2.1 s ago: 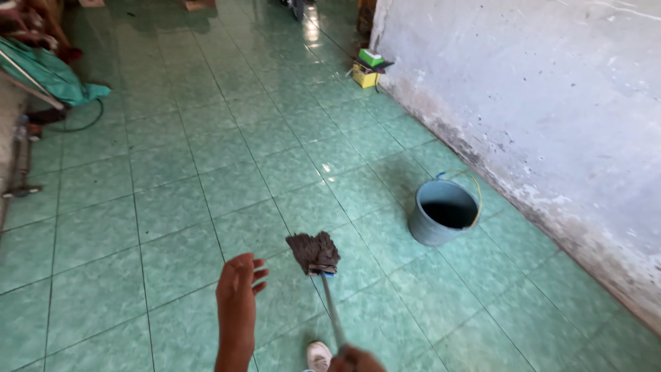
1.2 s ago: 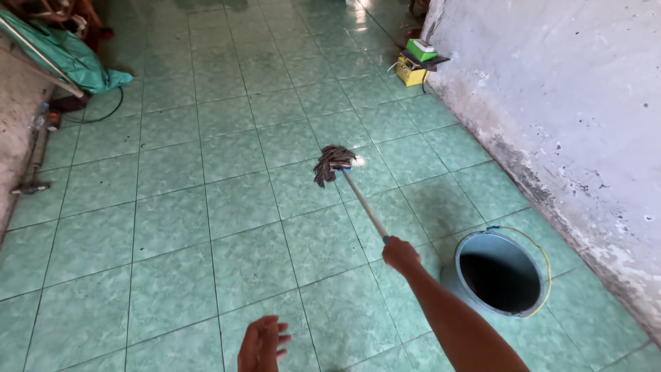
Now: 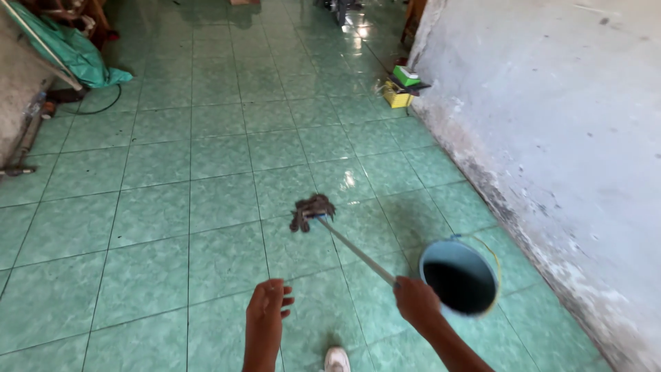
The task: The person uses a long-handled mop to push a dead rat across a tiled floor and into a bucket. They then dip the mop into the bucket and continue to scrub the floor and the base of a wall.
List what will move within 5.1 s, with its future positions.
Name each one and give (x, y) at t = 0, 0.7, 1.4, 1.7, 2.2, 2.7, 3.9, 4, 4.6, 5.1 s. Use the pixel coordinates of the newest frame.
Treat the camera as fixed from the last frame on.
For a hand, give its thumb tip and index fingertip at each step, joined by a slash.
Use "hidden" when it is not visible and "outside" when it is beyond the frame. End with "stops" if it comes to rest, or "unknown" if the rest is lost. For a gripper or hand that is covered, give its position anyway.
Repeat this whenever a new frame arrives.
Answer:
long-handled string mop: (344, 241) (329, 199) (409, 347) (393, 276) (388, 181) (417, 223) (416, 170) (415, 168) (464, 224) (567, 325)
left hand: (278, 287)/(283, 285) (267, 282)/(268, 277) (329, 321)/(332, 314) (344, 304)/(347, 300) (337, 268)/(337, 265) (390, 253)/(388, 252) (416, 251)/(410, 249) (417, 246)/(412, 245) (474, 239)/(465, 238) (499, 289)/(486, 285)
right hand: (396, 287)/(400, 290) (364, 245)/(365, 237) outside (441, 343)/(438, 337) (419, 211)/(419, 209) (475, 274)/(467, 262) (454, 206)/(446, 197) (453, 206)/(444, 194) (530, 272)/(510, 254) (660, 361)/(640, 356)

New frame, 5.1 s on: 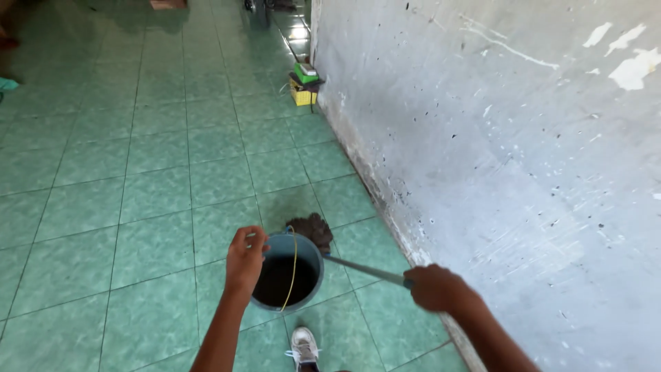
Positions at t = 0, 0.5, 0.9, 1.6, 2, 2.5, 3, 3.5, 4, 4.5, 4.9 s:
long-handled string mop: (348, 263) (334, 200) (316, 138) (362, 202) (414, 260) (383, 202) (350, 137) (362, 148) (406, 218) (461, 308) (464, 299)
left hand: (261, 230)/(261, 230) (276, 211)/(275, 212) (279, 213)/(276, 211) (296, 218)/(293, 217) (314, 235)/(312, 232) (323, 209)/(320, 208) (312, 201)/(309, 198) (311, 210)/(307, 208) (364, 226)/(360, 223) (440, 304)/(437, 309) (471, 323)/(468, 328)
right hand: (414, 286)/(408, 286) (377, 229)/(376, 231) (347, 156)/(346, 154) (410, 227)/(402, 223) (489, 289)/(473, 287) (427, 231)/(422, 231) (375, 147)/(376, 146) (401, 182)/(393, 173) (457, 258)/(444, 247) (545, 358)/(539, 362) (564, 364)/(555, 361)

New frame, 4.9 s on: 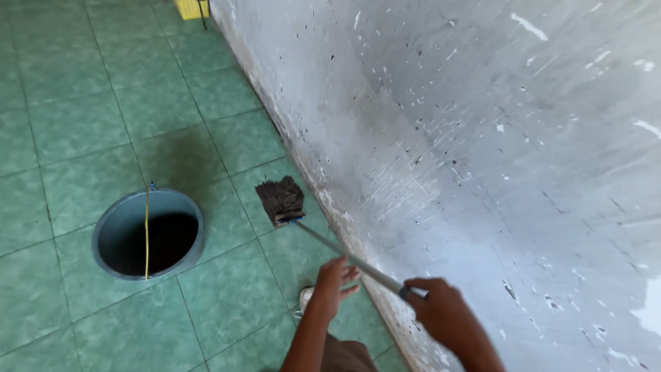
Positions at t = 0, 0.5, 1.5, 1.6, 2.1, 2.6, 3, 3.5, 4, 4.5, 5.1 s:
long-handled string mop: (328, 244) (339, 240) (292, 183) (291, 176) (315, 237) (325, 281) (305, 225) (278, 168) (308, 247) (325, 290) (264, 159)
left hand: (349, 263)/(351, 265) (382, 259)/(375, 261) (285, 264)/(285, 258) (275, 263)/(276, 257) (283, 273)/(285, 263) (293, 306)/(295, 293) (272, 289)/(274, 280) (247, 270)/(250, 261) (291, 297)/(293, 285) (294, 314)/(296, 301) (228, 297)/(230, 285)
right hand: (406, 297)/(404, 293) (439, 291)/(432, 283) (303, 216)/(311, 225) (302, 202)/(310, 207) (331, 263)/(330, 268) (351, 338)/(354, 355) (341, 271)/(345, 281) (307, 217)/(307, 219) (369, 303)/(364, 290) (395, 348)/(395, 334) (302, 185)/(306, 185)

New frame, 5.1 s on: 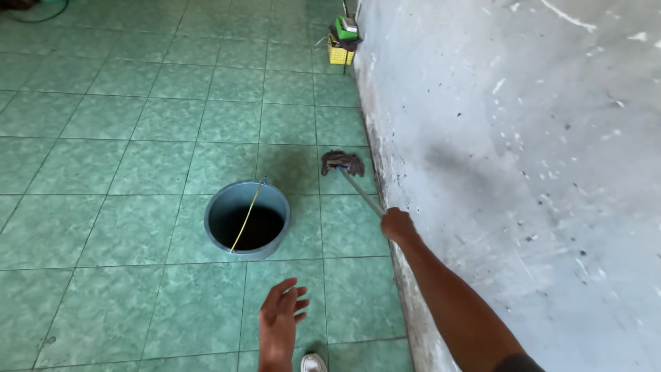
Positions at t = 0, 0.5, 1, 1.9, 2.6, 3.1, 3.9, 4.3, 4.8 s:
long-handled string mop: (357, 187) (346, 239) (362, 338) (322, 174) (336, 321) (324, 257) (302, 197) (304, 204) (298, 212)
blue bucket with yellow handle: (247, 219) (247, 219) (247, 219) (247, 219) (247, 219) (247, 219) (247, 219) (251, 225) (246, 258)
left hand: (293, 290)/(297, 281) (295, 291)/(301, 283) (284, 311)/(292, 300) (249, 252)/(256, 245) (278, 260)/(285, 252) (254, 248)/(263, 242) (270, 231)/(249, 227) (260, 238)/(262, 252) (248, 267)/(255, 281)
right hand: (384, 221)/(389, 223) (377, 302)/(380, 300) outside (347, 215)/(351, 215) outside (372, 329)/(376, 320) (308, 274)/(309, 279) (306, 279)/(306, 286) (300, 289)/(299, 295)

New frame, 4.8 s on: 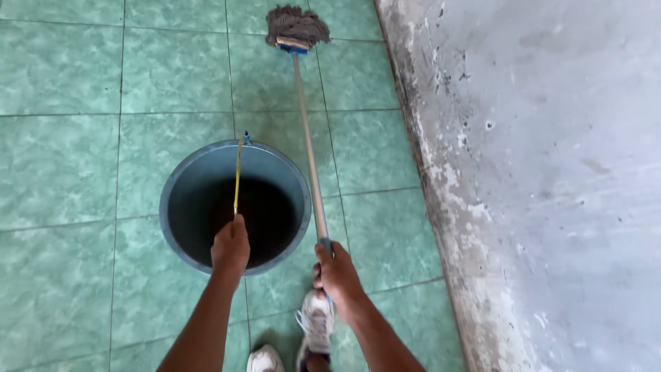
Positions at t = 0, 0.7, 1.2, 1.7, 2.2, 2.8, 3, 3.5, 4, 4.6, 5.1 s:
long-handled string mop: (308, 143) (318, 223) (344, 269) (359, 359) (349, 263) (274, 166) (270, 230) outside (230, 246) (203, 186) outside
blue bucket with yellow handle: (236, 207) (211, 368) outside outside stops
left hand: (238, 216)/(246, 232) (210, 342)/(227, 354) outside (221, 341)/(205, 334) (217, 297)/(205, 269) outside/(147, 336) outside/(136, 366) outside outside outside outside
right hand: (317, 246)/(315, 253) (342, 324)/(342, 329) outside outside (428, 330)/(433, 316) (305, 235)/(309, 227) (311, 317)/(316, 303) outside (287, 319)/(296, 309) (227, 274)/(241, 266) outside

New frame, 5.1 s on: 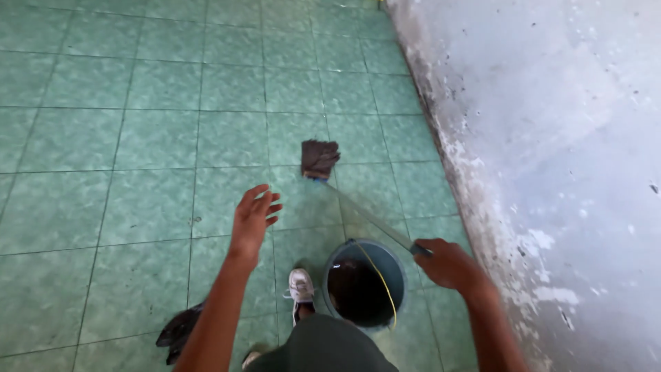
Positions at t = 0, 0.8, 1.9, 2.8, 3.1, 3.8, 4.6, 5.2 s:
long-handled string mop: (354, 206) (321, 118) (324, 200) (262, 80) (265, 101) (269, 155) (237, 79) (228, 115)
left hand: (268, 195)/(269, 188) (212, 175)/(215, 170) (238, 145)/(246, 140) (167, 123)/(172, 121) (160, 113)/(167, 110) (128, 102)/(137, 98) (101, 58)/(115, 60) (132, 79)/(145, 80)
right hand: (417, 255)/(417, 247) (354, 149)/(359, 152) (397, 240)/(401, 234) (289, 128)/(291, 126) (292, 150)/(298, 148) (327, 183)/(331, 184) (241, 127)/(250, 122) (244, 184)/(251, 172)

